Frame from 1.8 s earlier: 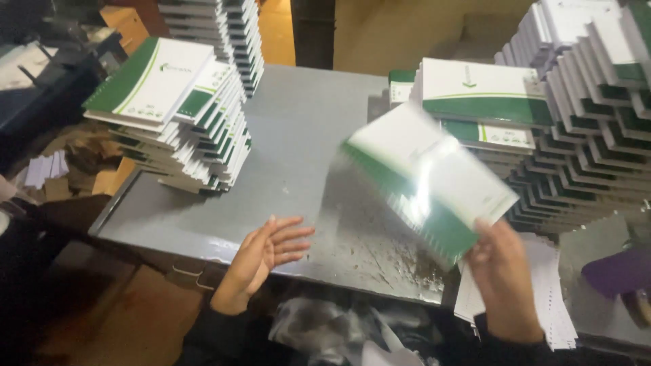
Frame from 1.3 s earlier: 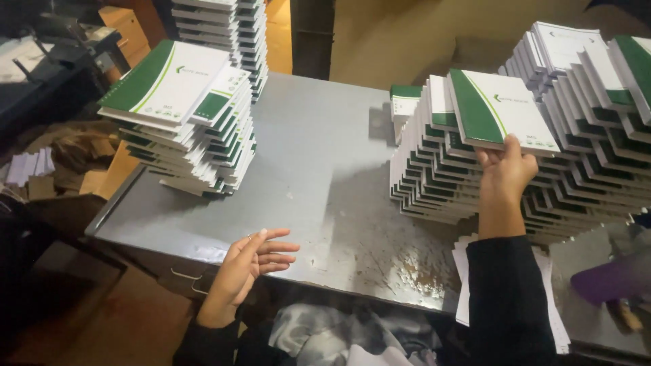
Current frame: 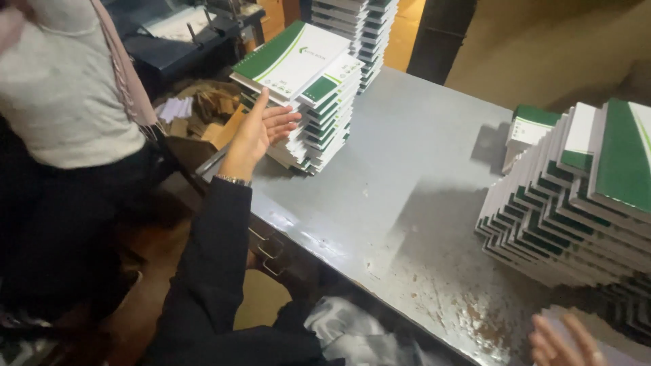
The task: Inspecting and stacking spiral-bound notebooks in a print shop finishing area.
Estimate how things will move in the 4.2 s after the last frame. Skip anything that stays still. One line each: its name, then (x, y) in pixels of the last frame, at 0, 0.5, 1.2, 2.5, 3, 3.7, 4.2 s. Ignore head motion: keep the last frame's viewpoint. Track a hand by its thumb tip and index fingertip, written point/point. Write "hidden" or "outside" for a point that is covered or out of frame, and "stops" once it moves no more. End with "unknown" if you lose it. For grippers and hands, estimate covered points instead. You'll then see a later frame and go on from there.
green and white notebook front cover: (292, 60) (291, 64) (404, 262) (333, 221) (342, 225) stops
block of punched notebook pages: hidden hidden hidden (412, 274) (414, 269) (405, 281) (395, 281)
cream punched notebook back cover: hidden hidden hidden (401, 329) (398, 320) (388, 330) (427, 310)
left hand: (263, 90)/(290, 108) (273, 88)/(269, 98) (403, 304)/(406, 314) (315, 254)/(314, 251) (354, 284)/(357, 290) (368, 294)/(366, 302) (360, 287)/(351, 290)

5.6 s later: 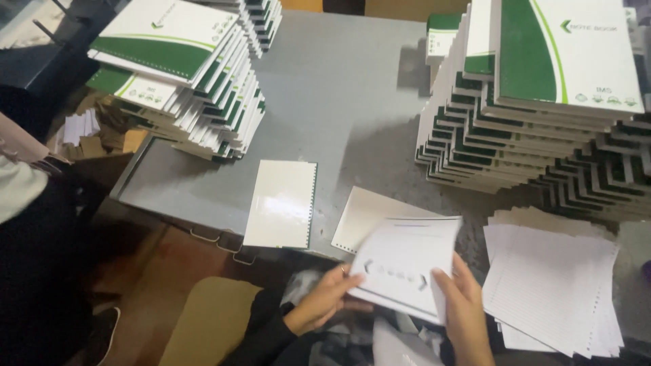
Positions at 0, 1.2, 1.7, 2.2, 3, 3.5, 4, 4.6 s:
block of punched notebook pages: (405, 264) (412, 225) (403, 234) (385, 216) (394, 246) (384, 241) stops
left hand: (360, 276)/(364, 266) (365, 228)/(375, 215) (367, 230)/(374, 216) (359, 226)/(355, 217) (364, 233)/(365, 221) (391, 227)/(393, 229) (395, 230)/(397, 232) (396, 229)/(397, 234)
right hand: (433, 270)/(436, 245) (429, 242)/(428, 238) (419, 246)/(425, 222) (403, 248)/(414, 246) (412, 257)/(418, 249) (421, 245)/(407, 238) (396, 240)/(418, 216) (398, 241)/(418, 217)

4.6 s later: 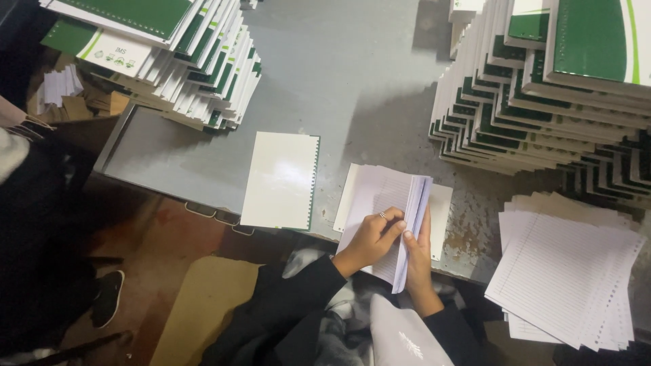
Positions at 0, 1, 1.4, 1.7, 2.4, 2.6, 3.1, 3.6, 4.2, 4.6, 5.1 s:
left hand: (406, 220)/(407, 224) (401, 222)/(408, 223) (406, 221)/(410, 225) (404, 221)/(410, 226) (402, 222)/(408, 219) (405, 222)/(408, 219) (396, 220)/(405, 208) (406, 221)/(409, 219) (406, 222)/(409, 220) (406, 221)/(408, 219) (396, 219)/(398, 217)
right hand: (406, 229)/(428, 202) (405, 228)/(427, 201) (403, 229)/(427, 200) (405, 229)/(427, 199) (404, 230)/(428, 200) (403, 229)/(427, 200) (402, 230)/(427, 200) (403, 229)/(427, 200) (403, 230)/(427, 200) (402, 229)/(427, 200) (403, 252)/(410, 230)

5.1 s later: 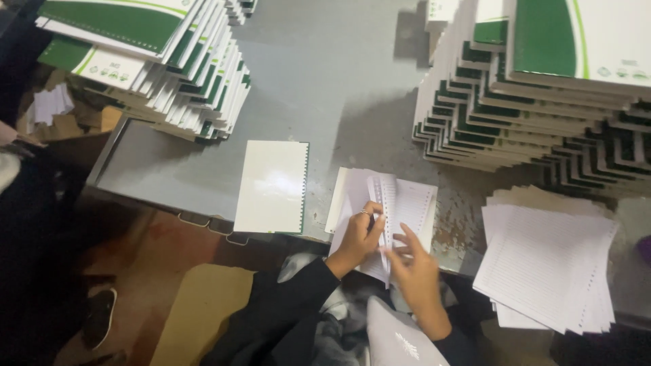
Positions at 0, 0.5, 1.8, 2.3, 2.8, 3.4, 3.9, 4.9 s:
block of punched notebook pages: (384, 226) (379, 229) (405, 227) (382, 233) (390, 211) (391, 212) (392, 208) (380, 209)
thin bunch of lined sheets: (380, 219) (486, 224) (536, 268) stops
left hand: (383, 217)/(384, 216) (348, 220)/(353, 236) (307, 216)/(333, 191) (348, 231)/(340, 209) (350, 220)/(332, 197) (344, 214)/(342, 198) (330, 216)/(334, 201) (332, 213)/(329, 204)
right hand: (391, 249)/(397, 228) (501, 261)/(522, 253) (446, 256)/(445, 238) (410, 252)/(420, 238) (420, 233)/(436, 209) (426, 231)/(434, 209) (429, 232)/(439, 216) (429, 234)/(435, 221)

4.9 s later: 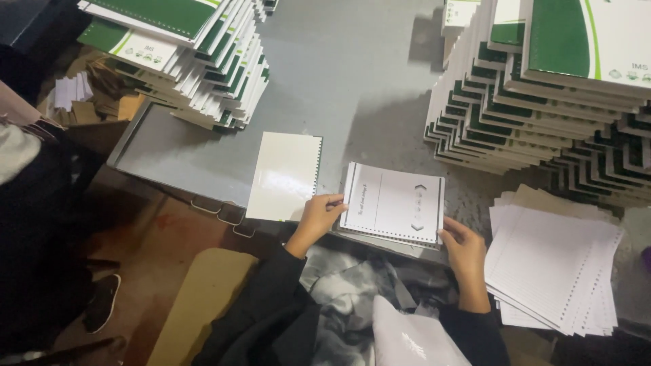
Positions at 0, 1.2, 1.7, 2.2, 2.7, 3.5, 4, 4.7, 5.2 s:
block of punched notebook pages: (393, 204) (404, 212) (393, 219) (406, 212) (407, 207) (393, 206) stops
left hand: (346, 205)/(342, 196) (346, 200)/(349, 187) (351, 216)/(355, 204) (356, 205)/(362, 190) (345, 199)/(351, 191) (349, 201)/(346, 191) stops

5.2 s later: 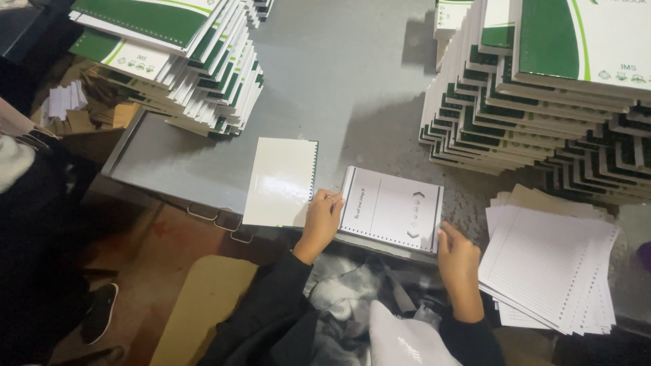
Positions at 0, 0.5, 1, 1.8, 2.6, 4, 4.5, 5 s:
green and white notebook front cover: (281, 182) (281, 182) (276, 190) (374, 223) (390, 205) (388, 232) (384, 239) (380, 249)
left hand: (342, 200)/(340, 195) (343, 202)/(339, 192) (294, 236)/(295, 200) (316, 228)/(323, 211) (348, 210)/(338, 187) (330, 240)/(326, 219) (315, 238)/(325, 251) (331, 253)/(334, 244)
right hand: (441, 233)/(445, 225) (432, 235)/(438, 225) (418, 247)/(414, 231) (406, 275)/(418, 243) (433, 204)/(445, 187) (441, 254)/(452, 237) (435, 273)/(435, 275) (424, 280)/(431, 266)

